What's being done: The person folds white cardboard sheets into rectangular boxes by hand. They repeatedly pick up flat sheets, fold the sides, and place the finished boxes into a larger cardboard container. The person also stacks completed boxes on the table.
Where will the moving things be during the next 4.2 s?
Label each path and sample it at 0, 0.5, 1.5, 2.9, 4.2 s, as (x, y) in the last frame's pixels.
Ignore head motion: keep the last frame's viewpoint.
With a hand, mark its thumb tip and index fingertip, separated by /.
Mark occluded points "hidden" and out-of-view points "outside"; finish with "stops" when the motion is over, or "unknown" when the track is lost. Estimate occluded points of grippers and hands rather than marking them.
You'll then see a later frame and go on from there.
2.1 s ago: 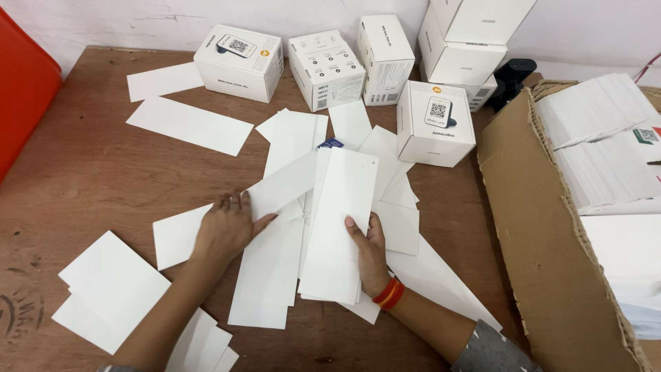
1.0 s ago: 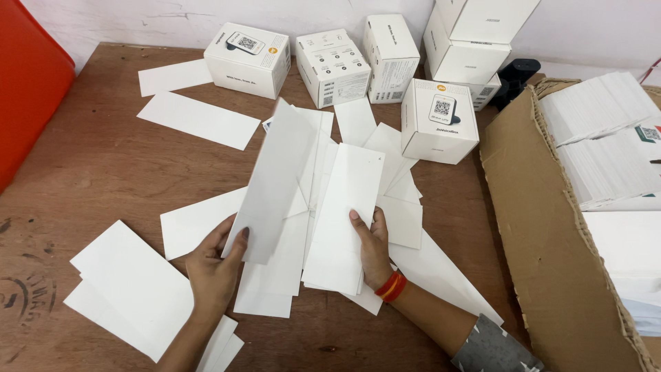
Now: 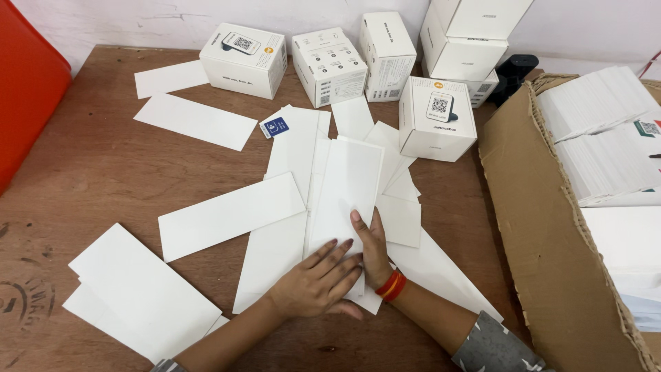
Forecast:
stack of white cardboard sheets: (344, 212) (343, 218) (359, 210) (319, 251) (248, 271)
white cardboard sheet: (232, 216) (230, 214) (266, 169) hidden hidden
left hand: (359, 316)/(353, 266) (286, 220)/(263, 185) (296, 220)/(264, 166) (353, 291)/(294, 213) (197, 248)/(270, 214)
right hand: (355, 210)/(350, 202) (354, 211)/(349, 200) (357, 223)/(362, 207) (310, 310)/(307, 246) (301, 309)/(257, 320)

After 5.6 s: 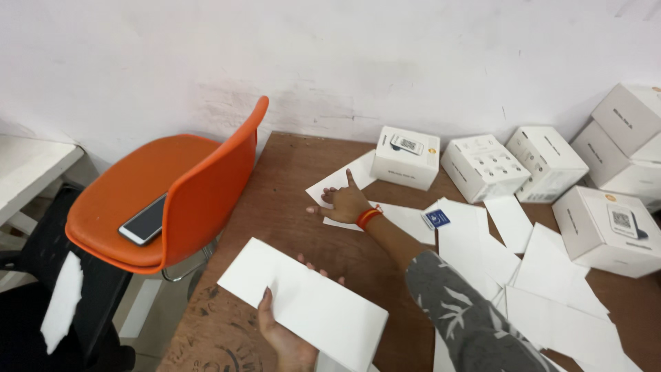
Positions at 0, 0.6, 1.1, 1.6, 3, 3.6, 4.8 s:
stack of white cardboard sheets: (305, 302) (317, 332) outside (371, 363) (361, 362) (358, 371) (354, 369)
white box with QR code picture: (406, 157) (406, 157) (406, 157) (406, 157) (406, 157) (380, 221) (424, 194)
white cardboard sheet: (387, 220) (464, 324) (475, 343) (513, 362) (519, 370) hidden hidden
white cardboard sheet: (346, 178) (410, 296) (401, 298) (412, 301) (385, 284) (386, 311) (447, 310)
left hand: (268, 291)/(300, 260) (277, 329)/(307, 285) (318, 371)/(345, 320) (344, 359)/(361, 313) (329, 361)/(350, 314) outside/(341, 321) outside/(338, 321)
right hand: (313, 212)/(326, 198) (449, 366)/(447, 348) (431, 371)/(417, 327) outside/(411, 331) (380, 308)/(395, 274) (390, 276)/(396, 263) outside/(470, 329)

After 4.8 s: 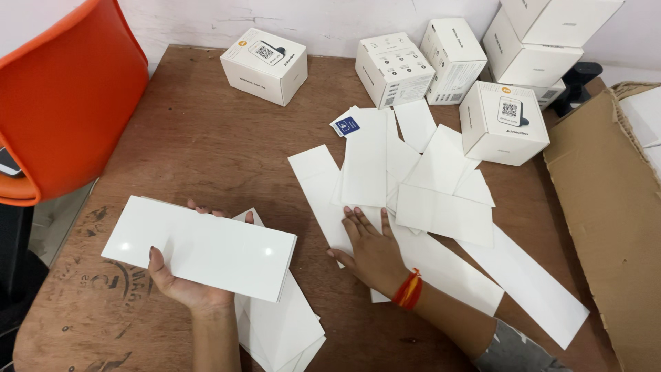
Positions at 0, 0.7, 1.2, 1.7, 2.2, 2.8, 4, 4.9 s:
stack of white cardboard sheets: (201, 248) (202, 247) (226, 245) (228, 235) (258, 258) (250, 252) (253, 252) (263, 249)
white cardboard sheet: (325, 202) (335, 278) (342, 271) (337, 264) (289, 234) hidden hidden hidden
small pile of white cardboard sheets: (274, 315) (274, 315) (274, 315) (274, 315) (274, 315) (274, 315) (356, 243) (360, 240)
left hand: (151, 254)/(189, 208) (155, 252)/(194, 213) (191, 241)/(231, 204) (226, 245)/(243, 205) (204, 239)/(236, 210) (185, 255)/(248, 212) (209, 239)/(257, 210) (237, 251)/(279, 211)
right hand: (329, 254)/(347, 217) (358, 322)/(356, 266) (362, 315)/(375, 254) (361, 287)/(372, 248) (333, 286)/(322, 265) (345, 333)/(348, 325) (382, 301)/(392, 255) (338, 309)/(344, 273)

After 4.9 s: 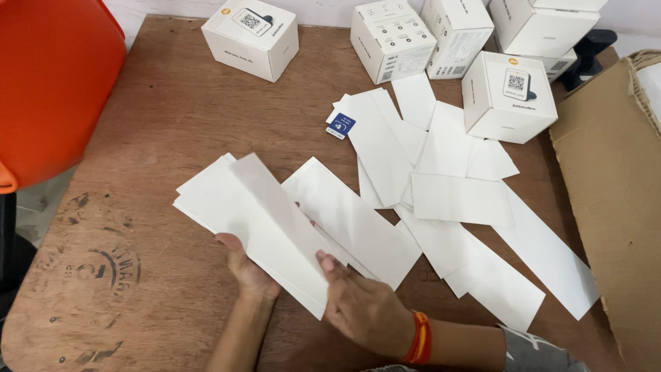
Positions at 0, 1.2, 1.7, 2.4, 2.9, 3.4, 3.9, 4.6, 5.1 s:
stack of white cardboard sheets: (248, 232) (241, 235) (231, 234) (240, 237) (239, 238) (242, 242) (248, 238) (233, 235) (233, 235)
small pile of white cardboard sheets: (351, 222) (342, 221) (341, 215) (341, 215) (341, 215) (341, 215) (341, 215) (337, 222) (336, 224)
left hand: (217, 235)/(266, 191) (212, 234)/(256, 193) (207, 227)/(244, 194) (220, 237)/(252, 196) (217, 238)/(250, 196) (220, 221)/(249, 199) (220, 224)/(258, 192) (220, 239)/(243, 193) (220, 239)/(243, 193)
right hand: (328, 292)/(333, 256) (366, 212)/(381, 201) (313, 296)/(303, 265) (331, 296)/(338, 243) (365, 219)/(376, 211) (327, 274)/(311, 243) (331, 316)/(310, 272) (354, 264)/(377, 210) (352, 273)/(379, 209)

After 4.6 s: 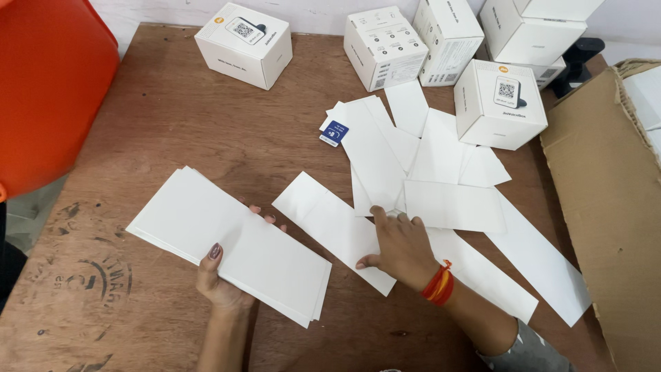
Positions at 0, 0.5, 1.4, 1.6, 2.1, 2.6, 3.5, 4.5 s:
stack of white cardboard sheets: (231, 245) (232, 245) (270, 260) (312, 260) (364, 263) (374, 276) (550, 288) outside
small pile of white cardboard sheets: (336, 231) (335, 234) (316, 310) (360, 296) hidden hidden hidden hidden
left hand: (218, 249)/(242, 202) (219, 248)/(242, 202) (332, 288)/(325, 224) (352, 322)/(340, 233) (389, 344)/(353, 211) (389, 330)/(362, 219) (445, 349)/(422, 215) outside
right hand: (353, 273)/(376, 218) (351, 282)/(378, 217) (339, 271)/(335, 224) (355, 274)/(350, 229) (389, 360)/(423, 223) (351, 340)/(351, 273) (502, 319)/(564, 237) outside

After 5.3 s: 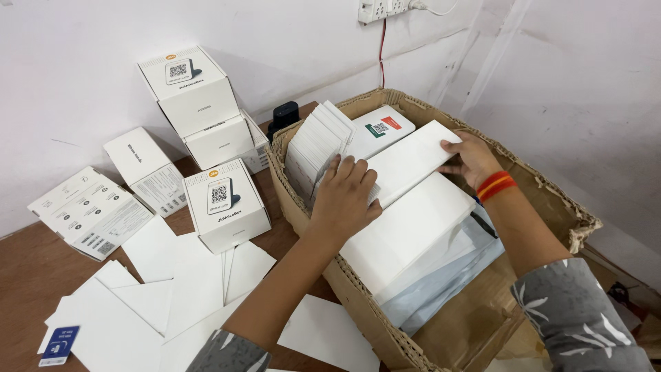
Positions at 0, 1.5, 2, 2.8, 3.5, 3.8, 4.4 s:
white cardboard sheet: hidden (241, 310) (185, 265) outside outside outside outside
white cardboard sheet: hidden hidden hidden (208, 302) outside outside outside
left hand: (376, 200)/(368, 179) outside outside outside outside outside/(2, 341) outside
right hand: (442, 139)/(441, 133) outside/(224, 332) outside/(158, 291) (207, 309)/(235, 277) outside/(73, 347) (92, 331)/(137, 337) (168, 347)/(199, 270)

